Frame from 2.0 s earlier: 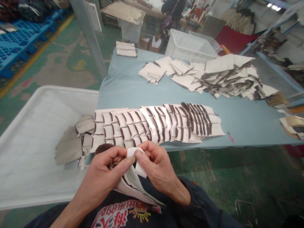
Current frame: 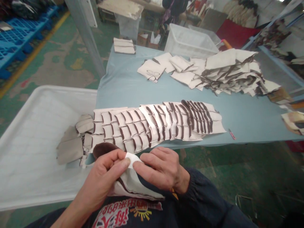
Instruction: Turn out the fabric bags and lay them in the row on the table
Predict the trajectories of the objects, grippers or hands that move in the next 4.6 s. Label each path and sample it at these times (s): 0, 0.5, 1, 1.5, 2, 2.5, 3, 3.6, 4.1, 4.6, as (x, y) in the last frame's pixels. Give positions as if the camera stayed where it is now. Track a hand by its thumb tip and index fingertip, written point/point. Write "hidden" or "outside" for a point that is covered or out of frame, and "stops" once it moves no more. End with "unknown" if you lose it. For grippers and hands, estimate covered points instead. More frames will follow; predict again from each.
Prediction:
cream fabric bag with brown lining: (127, 181) (127, 184) (125, 185) (111, 174) (117, 165) (119, 171) (120, 176) (120, 179) (120, 181) (118, 173)
white fabric strip: (133, 160) (134, 161) (128, 161) (118, 162) (122, 161) (128, 163) (129, 166) (127, 169) (128, 169) (126, 165)
left hand: (138, 162)/(129, 168) (131, 164)/(126, 178) (121, 156)/(119, 165) (87, 138)/(106, 160) (116, 160)/(112, 173) (125, 152)/(121, 169) (125, 157)/(125, 172) (125, 160)/(123, 176) (123, 169)/(126, 168) (126, 166)/(126, 165)
right hand: (138, 167)/(130, 170) (140, 182)/(132, 148) (123, 162)/(132, 168) (114, 182)/(121, 188) (121, 181)/(128, 186) (130, 162)/(135, 173) (134, 162)/(140, 173) (133, 166)/(139, 176) (130, 165)/(137, 175) (128, 163)/(135, 171)

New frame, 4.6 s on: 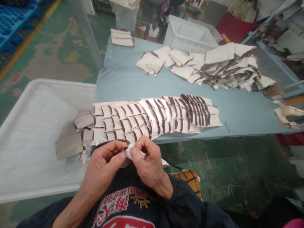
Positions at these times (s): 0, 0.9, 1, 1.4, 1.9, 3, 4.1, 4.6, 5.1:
cream fabric bag with brown lining: (123, 158) (117, 144) (115, 144) (130, 160) (136, 162) (133, 170) (111, 168) (92, 163) (80, 160)
white fabric strip: (130, 151) (133, 146) (134, 146) (139, 160) (142, 177) (145, 187) hidden hidden hidden
left hand: (130, 152)/(130, 152) (131, 147)/(132, 149) (131, 146)/(133, 149) (128, 144)/(134, 152) (125, 152)/(132, 157) (120, 154)/(134, 152) (118, 196)/(112, 214) unknown

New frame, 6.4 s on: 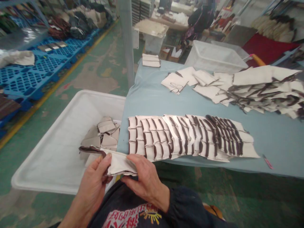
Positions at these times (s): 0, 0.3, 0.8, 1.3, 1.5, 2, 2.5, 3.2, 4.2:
cream fabric bag with brown lining: (114, 162) (140, 169) (167, 186) (175, 194) (181, 201) (190, 215) (190, 214) (189, 202) (181, 197)
left hand: (118, 154)/(112, 162) (123, 160)/(120, 160) (151, 184)/(156, 188) (185, 198)/(185, 209) (186, 208)/(188, 223) (199, 220)/outside (198, 215)/(193, 226) (193, 197)/(192, 207) (181, 193)/(182, 201)
right hand: (122, 179)/(126, 161) (146, 186)/(147, 187) (176, 200)/(172, 194) (175, 224)/(181, 204) outside/(187, 209) outside/(195, 214) outside/(190, 209) (193, 212)/(199, 199) (181, 193)/(188, 195)

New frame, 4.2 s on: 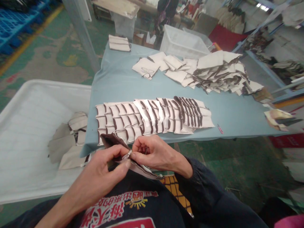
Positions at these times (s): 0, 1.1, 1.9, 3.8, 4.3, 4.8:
cream fabric bag with brown lining: (132, 162) (122, 147) (126, 165) hidden hidden (114, 147)
white fabric strip: hidden hidden hidden (137, 103) (136, 104) (131, 116)
left hand: (127, 157)/(130, 164) (129, 154)/(135, 159) (127, 154)/(124, 163) unknown
right hand: (129, 158)/(136, 158) (131, 156)/(135, 157) (127, 153)/(130, 150) (137, 104)/(139, 103) (133, 107)/(136, 106) (125, 109)/(132, 115)

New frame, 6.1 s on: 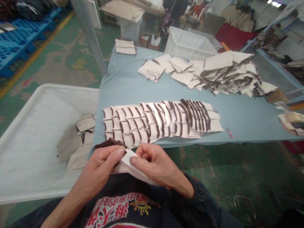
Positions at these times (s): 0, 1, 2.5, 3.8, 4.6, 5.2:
cream fabric bag with brown lining: (123, 165) (128, 158) (125, 152) (131, 159) (131, 154) (126, 166)
white fabric strip: (131, 160) (136, 157) (136, 159) (142, 185) (137, 194) (139, 206)
left hand: (126, 149)/(116, 167) (121, 141)/(126, 156) (128, 149)/(129, 158) (127, 157)/(130, 163) (123, 163)/(131, 168) (116, 162)/(123, 175)
right hand: (128, 161)/(138, 164) (123, 153)/(137, 150) (125, 147)/(137, 153) (129, 163)/(144, 158) (124, 153)/(137, 164) (129, 172)/(140, 177)

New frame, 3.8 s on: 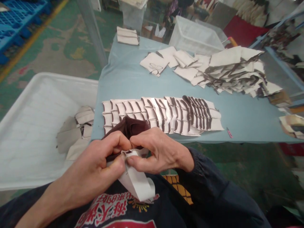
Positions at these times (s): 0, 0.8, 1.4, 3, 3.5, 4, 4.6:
cream fabric bag with brown lining: (129, 155) (129, 150) (124, 162) (116, 158) (119, 170) (109, 150) (141, 165)
white fabric strip: (140, 182) (134, 191) (137, 204) (128, 200) (111, 196) (89, 190) (109, 186)
left hand: (126, 154)/(128, 160) (121, 158)/(129, 164) (113, 158)/(120, 172) (116, 169)/(99, 185) unknown
right hand: (128, 159)/(143, 155) (122, 149)/(135, 160) (126, 168)/(139, 174) (118, 172)/(122, 175) (130, 146)/(123, 151) (134, 137)/(144, 146) (148, 139)/(156, 145)

